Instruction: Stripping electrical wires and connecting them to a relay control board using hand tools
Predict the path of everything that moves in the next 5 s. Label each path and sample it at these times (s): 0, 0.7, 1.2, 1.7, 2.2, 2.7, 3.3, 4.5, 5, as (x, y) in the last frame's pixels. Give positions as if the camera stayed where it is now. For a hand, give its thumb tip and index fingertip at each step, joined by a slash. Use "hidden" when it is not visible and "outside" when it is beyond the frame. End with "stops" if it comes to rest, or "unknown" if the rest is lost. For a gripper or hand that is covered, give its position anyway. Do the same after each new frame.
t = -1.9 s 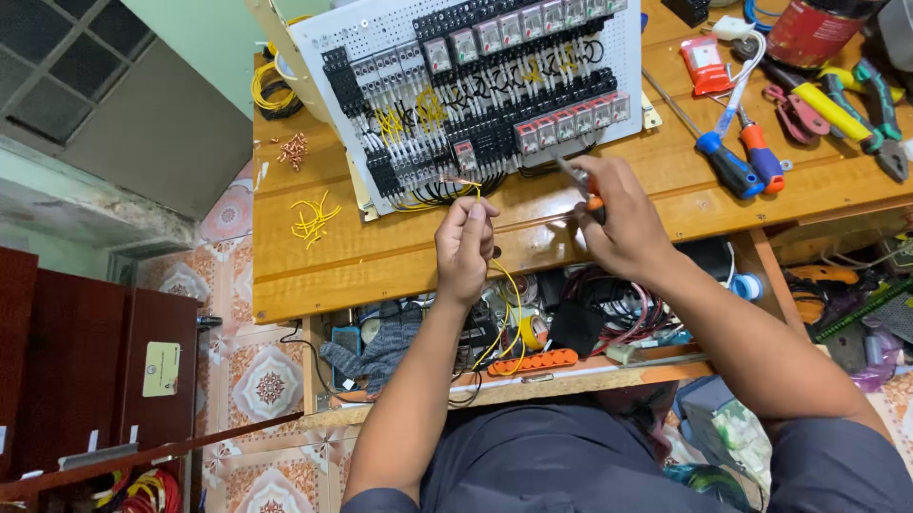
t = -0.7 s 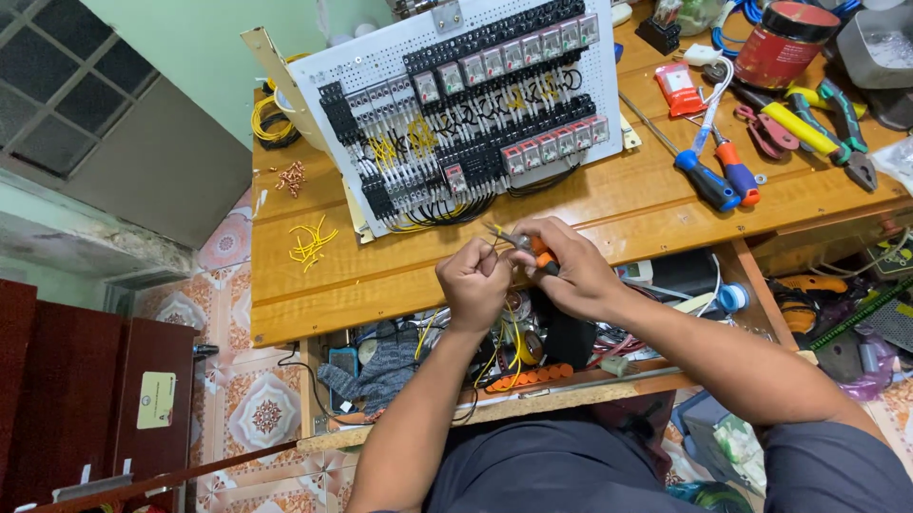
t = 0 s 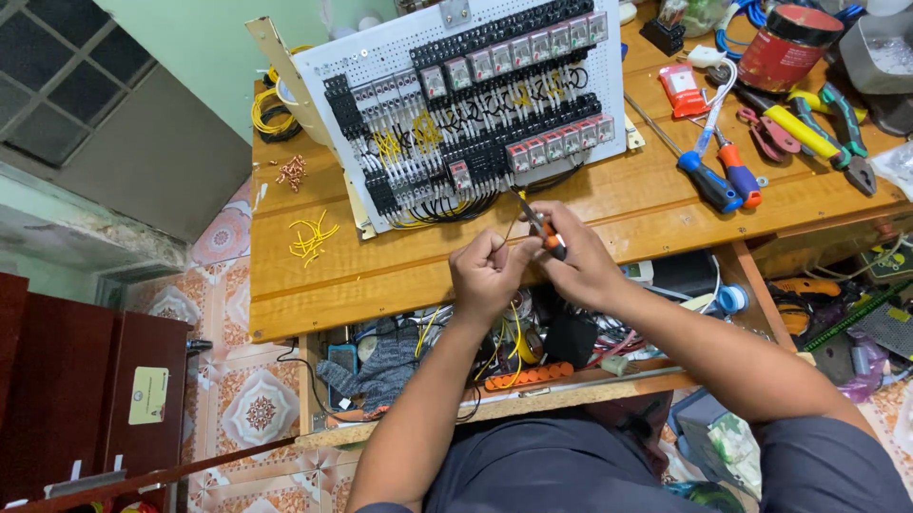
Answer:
orange and black handled snips: (545, 232) (541, 232) (544, 245) (573, 226) (434, 278) (356, 310) (520, 225) (661, 200) (661, 200)
long yellow wire: (515, 325) (541, 318) (541, 317) (535, 316) (437, 331) (422, 373) (375, 309) (535, 333) (537, 330)
left hand: (537, 238)/(498, 271) (513, 242)/(519, 241) (528, 249)/(488, 276) (530, 237)/(486, 268) (404, 253)/(413, 221) (339, 306)/(349, 299) (298, 237)/(303, 242) (540, 255)/(557, 259) (545, 256)/(561, 260)
right hand: (536, 252)/(524, 211) (554, 249)/(536, 212) (526, 272)/(513, 231) (559, 245)/(548, 204) (477, 304)/(438, 288) (418, 355)/(382, 346) (543, 250)/(520, 221) (576, 270)/(572, 192) (553, 260)/(549, 252)

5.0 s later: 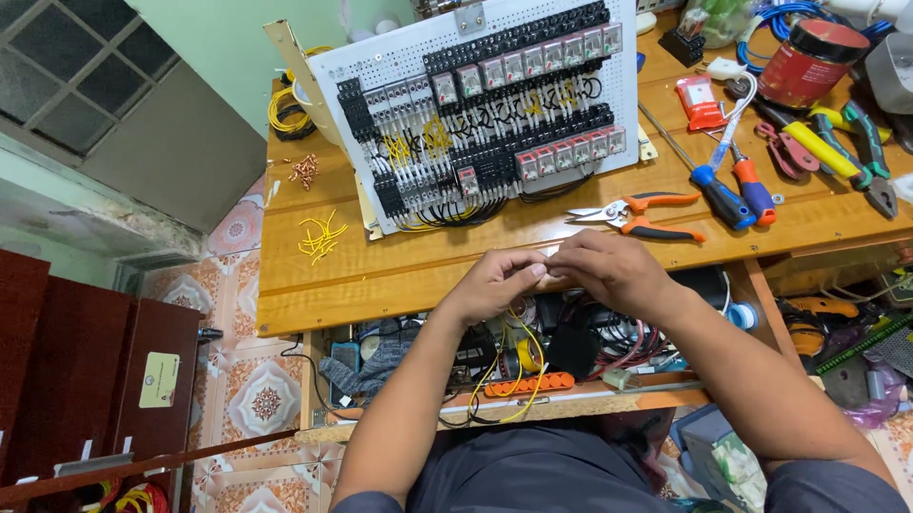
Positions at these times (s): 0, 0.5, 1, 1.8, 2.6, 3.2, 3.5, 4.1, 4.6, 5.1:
long yellow wire: (534, 338) (541, 332) (536, 326) (549, 339) (564, 329) (561, 331) (560, 334) (562, 332) stops
left hand: (545, 264)/(561, 269) (540, 264)/(554, 262) (532, 257)/(541, 259) (548, 287)/(549, 277) (539, 257)/(541, 237) (551, 277)/(556, 268) (551, 277)/(555, 269) (549, 279)/(551, 265) (547, 275)/(550, 269) (541, 263)/(541, 254)
right hand: (553, 269)/(549, 261) (590, 226)/(592, 224) (593, 226)/(597, 204) (576, 250)/(573, 249) (556, 263)/(552, 260) (562, 253)/(558, 249) (557, 269)/(555, 261) (559, 270)/(555, 267) (565, 256)/(563, 254) (544, 267)/(541, 262)

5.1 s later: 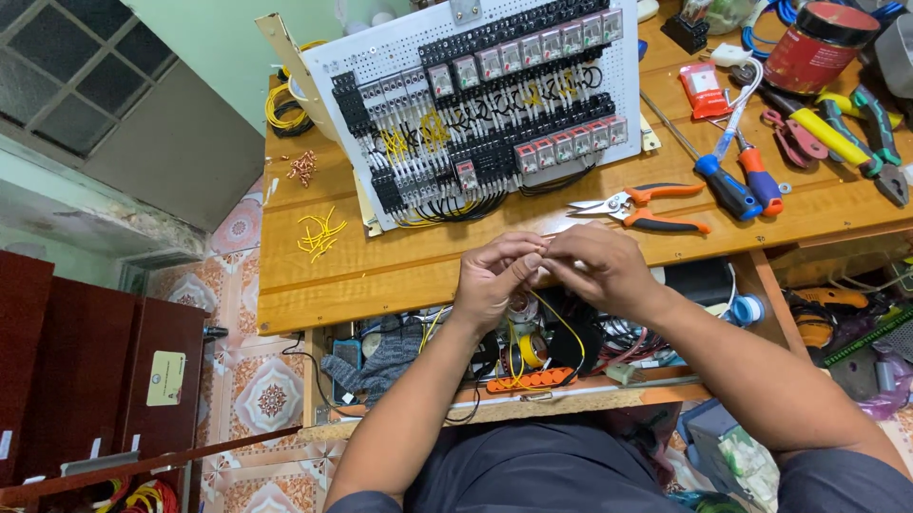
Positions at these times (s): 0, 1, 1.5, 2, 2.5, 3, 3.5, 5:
left hand: (540, 256)/(540, 248) (543, 278)/(542, 267) (545, 276)/(539, 250) (543, 271)/(537, 234) (536, 261)/(533, 229) (533, 264)/(535, 239) (545, 261)/(546, 253) (551, 275)/(555, 277)
right hand: (543, 261)/(540, 256) (549, 271)/(543, 267) (549, 271)/(542, 262) (547, 273)/(543, 264) (544, 260)/(542, 251) (543, 262)/(544, 262) (549, 257)/(548, 252) (558, 263)/(563, 277)

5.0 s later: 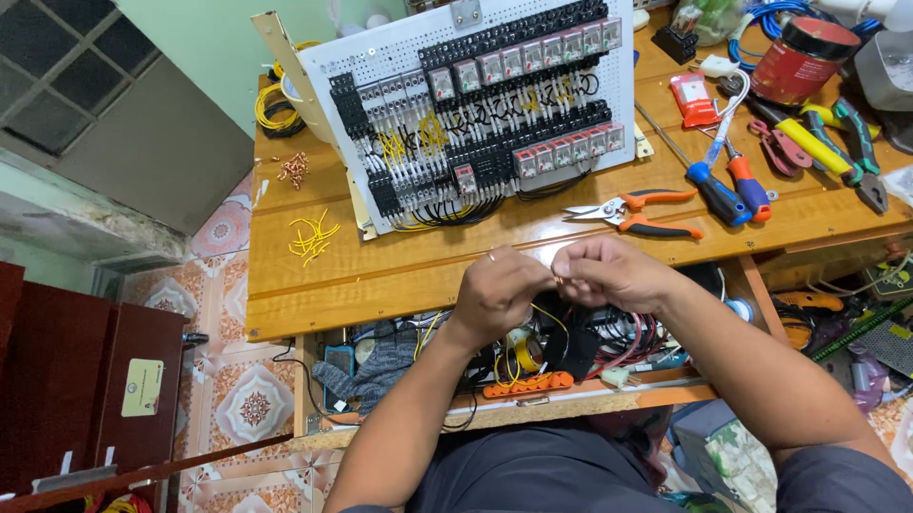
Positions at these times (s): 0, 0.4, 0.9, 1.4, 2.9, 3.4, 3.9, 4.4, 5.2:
long yellow wire: (555, 319) (556, 321) (559, 328) (549, 328) (545, 330) (541, 328) (541, 321) (544, 334) (508, 341)
left hand: (552, 280)/(557, 282) (544, 258)/(542, 258) (547, 261)/(547, 261) (542, 263)/(543, 258) (542, 269)/(546, 265) (540, 275)/(544, 272) (548, 272)/(553, 267) (543, 273)/(549, 271) (541, 272)/(543, 267)
right hand: (558, 269)/(563, 282) (549, 256)/(544, 247) (554, 254)/(550, 250) (550, 254)/(549, 252) (554, 278)/(547, 248) (554, 271)/(552, 265) (558, 266)/(559, 273) (551, 263)/(547, 256) (553, 268)/(560, 282)

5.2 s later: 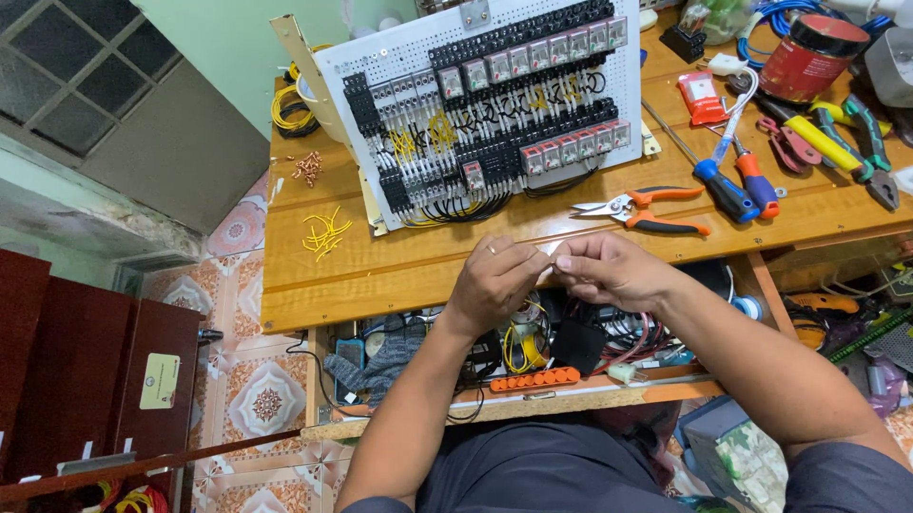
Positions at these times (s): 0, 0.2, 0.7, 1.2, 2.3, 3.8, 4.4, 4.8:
orange and black handled snips: (638, 209) (638, 209) (638, 209) (638, 209) (591, 244) (585, 264) (577, 266) (575, 266)
long yellow wire: (514, 335) (512, 334) (548, 314) (556, 302) (562, 330) (541, 319) stops
left hand: (547, 267)/(549, 261) (543, 263)/(548, 258) (547, 262)/(546, 256) (508, 230)/(514, 233) (552, 267)/(547, 269) (514, 244)/(521, 241) stops
right hand: (558, 263)/(565, 277) (558, 265)/(562, 276) (565, 255)/(562, 248) (623, 240)/(632, 189) (553, 261)/(562, 230) (590, 285)/(553, 240) (581, 285)/(554, 250) (574, 286)/(558, 259)

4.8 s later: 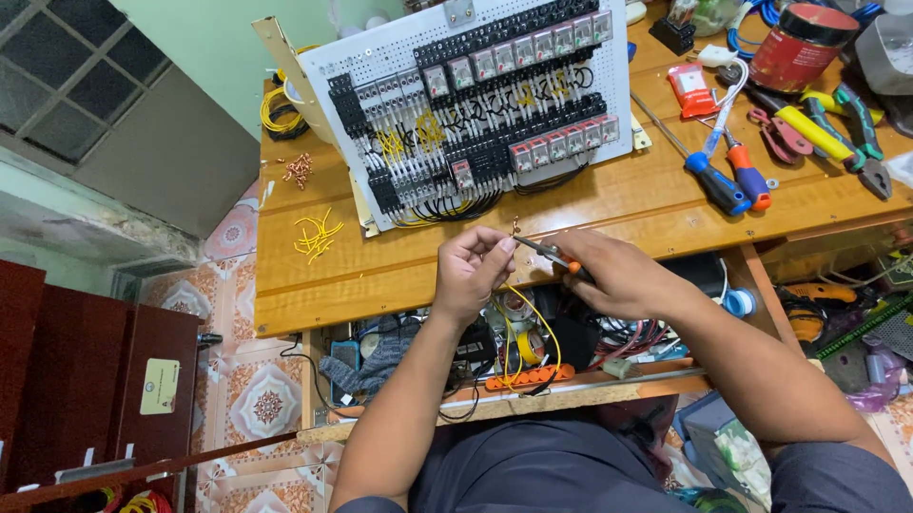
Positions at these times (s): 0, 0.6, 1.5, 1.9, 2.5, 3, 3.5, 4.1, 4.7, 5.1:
orange and black handled snips: (565, 262) (562, 263) (562, 267) (558, 269) (551, 301) (552, 315) (606, 215) (602, 215) (608, 213) (615, 251)
long yellow wire: (539, 316) (544, 319) (543, 323) (542, 321) (528, 333) (529, 339) (491, 304) (391, 280) (392, 280) (516, 285)
left hand: (510, 240)/(513, 238) (516, 242)/(518, 241) (519, 245)/(522, 243) (515, 245)/(518, 244) (505, 257)/(514, 260) (508, 271)/(512, 283) (441, 212)/(445, 213) (308, 176)/(298, 192) (298, 148)/(297, 149) (511, 250)/(509, 240)
right hand: (564, 283)/(548, 256) (564, 281)/(544, 253) (561, 286)/(536, 249) (564, 295)/(543, 267) (555, 334)/(519, 314) (558, 342)/(510, 316) (602, 241)/(590, 200) (597, 240)/(588, 201) (598, 238)/(593, 197) (566, 265)/(569, 239)

